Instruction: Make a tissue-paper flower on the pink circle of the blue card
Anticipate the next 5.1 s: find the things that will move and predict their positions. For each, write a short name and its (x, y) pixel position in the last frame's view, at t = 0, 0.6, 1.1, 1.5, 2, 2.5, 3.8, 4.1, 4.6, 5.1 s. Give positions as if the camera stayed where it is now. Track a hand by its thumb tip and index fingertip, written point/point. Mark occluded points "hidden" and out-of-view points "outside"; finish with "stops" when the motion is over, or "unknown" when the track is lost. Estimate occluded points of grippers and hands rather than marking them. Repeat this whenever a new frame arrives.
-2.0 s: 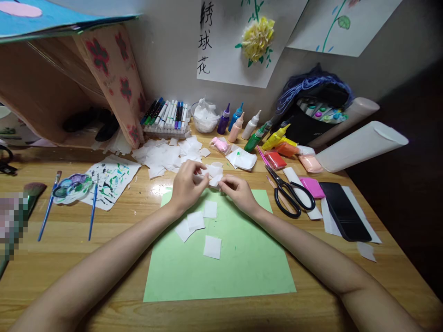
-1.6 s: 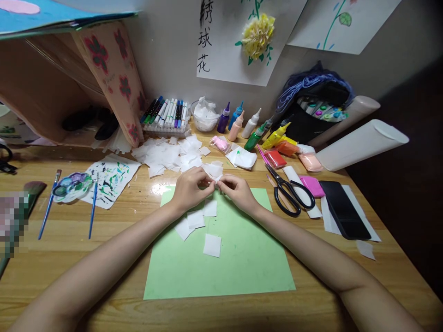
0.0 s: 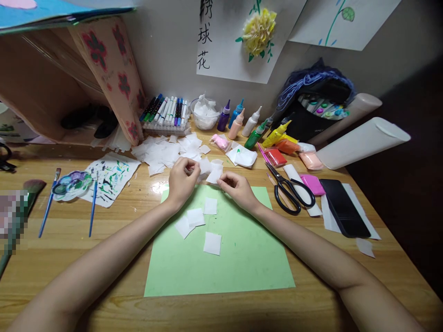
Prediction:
white tissue square: (210, 206) (210, 206) (210, 206) (210, 206) (210, 206) (210, 206) (215, 186) (220, 182) stops
left hand: (198, 165)/(197, 169) (215, 179)/(217, 179) (215, 178)/(214, 182) (215, 178)/(213, 183) (216, 178)/(213, 182) (215, 179)/(213, 182) (204, 169)/(205, 174) (218, 186)/(215, 189) stops

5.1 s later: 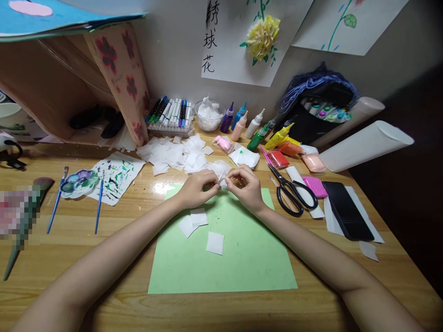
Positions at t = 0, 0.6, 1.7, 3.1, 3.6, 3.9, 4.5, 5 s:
left hand: (219, 187)/(216, 191) (218, 186)/(216, 192) (217, 186)/(218, 192) (217, 186)/(218, 193) (216, 186)/(216, 193) (213, 182)/(211, 191) stops
right hand: (226, 179)/(228, 180) (225, 183)/(223, 184) (227, 176)/(230, 184) (227, 178)/(232, 170) (228, 177)/(228, 181) (237, 166)/(238, 172) (220, 184)/(215, 178) (223, 183)/(218, 173)

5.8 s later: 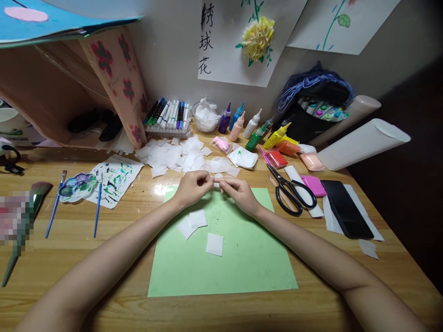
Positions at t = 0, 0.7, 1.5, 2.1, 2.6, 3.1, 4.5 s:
white tissue square: (217, 184) (218, 182) (218, 181) (218, 181) (220, 177) (202, 170) hidden
white tissue square: (198, 219) (198, 219) (198, 219) (198, 219) (198, 219) (198, 219) (219, 178)
left hand: (213, 180)/(207, 189) (218, 182)/(210, 194) (217, 185)/(208, 193) (218, 186)/(211, 193) (213, 181)/(211, 189) (198, 168)/(196, 173) (215, 182)/(215, 183)
right hand: (220, 183)/(212, 184) (219, 183)/(216, 185) (218, 185)/(216, 186) (218, 184)/(219, 186) (229, 174)/(230, 175) (231, 173)/(234, 167) (222, 180)/(223, 175)

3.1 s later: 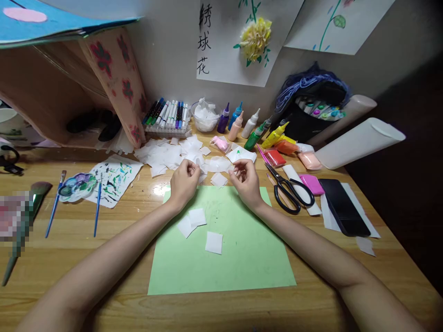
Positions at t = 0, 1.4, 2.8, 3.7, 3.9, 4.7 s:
white tissue square: (197, 217) (217, 177) (215, 178) (217, 184) (216, 180) (213, 176)
left hand: (197, 167)/(195, 172) (214, 181)/(214, 182) (215, 181)/(212, 183) (217, 184)/(213, 185) (214, 179)/(211, 185) (208, 170)/(204, 175)
right hand: (230, 172)/(233, 166) (220, 179)/(222, 174) (220, 179)/(219, 191) (218, 183)/(214, 186) (218, 183)/(215, 187) (221, 181)/(218, 186)

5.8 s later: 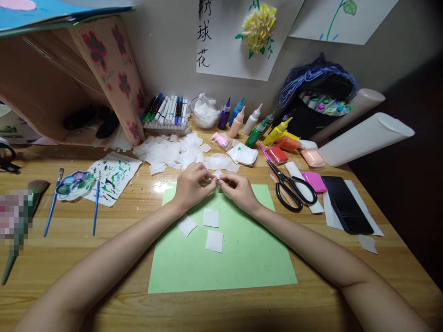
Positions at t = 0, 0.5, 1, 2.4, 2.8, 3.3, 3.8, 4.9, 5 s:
left hand: (216, 178)/(215, 180) (217, 179)/(215, 181) (217, 179)/(215, 181) (217, 180)/(215, 180) (216, 181)/(213, 182) (215, 181)/(213, 184) (211, 175)/(210, 178) stops

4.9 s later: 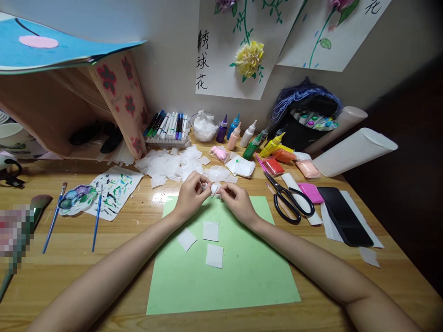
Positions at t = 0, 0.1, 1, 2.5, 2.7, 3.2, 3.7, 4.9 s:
left hand: (209, 184)/(209, 187) (210, 186)/(209, 188) (219, 190)/(219, 195) (220, 194)/(222, 188) (215, 188)/(215, 190) (208, 182)/(207, 185) (210, 182)/(209, 185) (197, 117)/(203, 115)
right hand: (220, 190)/(218, 194) (221, 190)/(218, 194) (216, 196)/(221, 198) (219, 191)/(215, 200) (218, 191)/(219, 204) (219, 191)/(218, 196) (221, 189)/(219, 199) (221, 184)/(220, 192)

